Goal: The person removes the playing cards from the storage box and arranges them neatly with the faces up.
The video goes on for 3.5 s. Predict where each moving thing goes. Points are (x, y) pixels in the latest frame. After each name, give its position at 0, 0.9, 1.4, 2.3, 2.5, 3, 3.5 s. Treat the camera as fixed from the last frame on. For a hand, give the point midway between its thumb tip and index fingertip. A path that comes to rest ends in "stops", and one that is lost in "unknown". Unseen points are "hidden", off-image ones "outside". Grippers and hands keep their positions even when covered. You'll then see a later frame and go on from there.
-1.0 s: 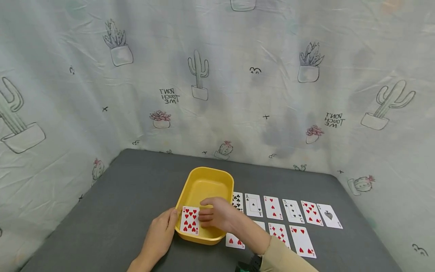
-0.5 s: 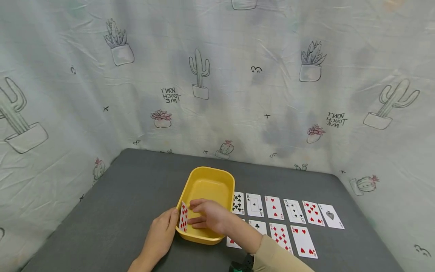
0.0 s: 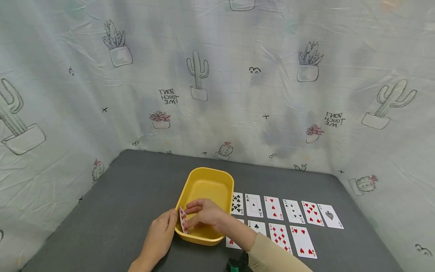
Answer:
ten of hearts playing card: (184, 220) (192, 215) (217, 207) (303, 235) (321, 241) (329, 246) (326, 246)
right hand: (181, 218) (189, 210) (216, 201) unknown

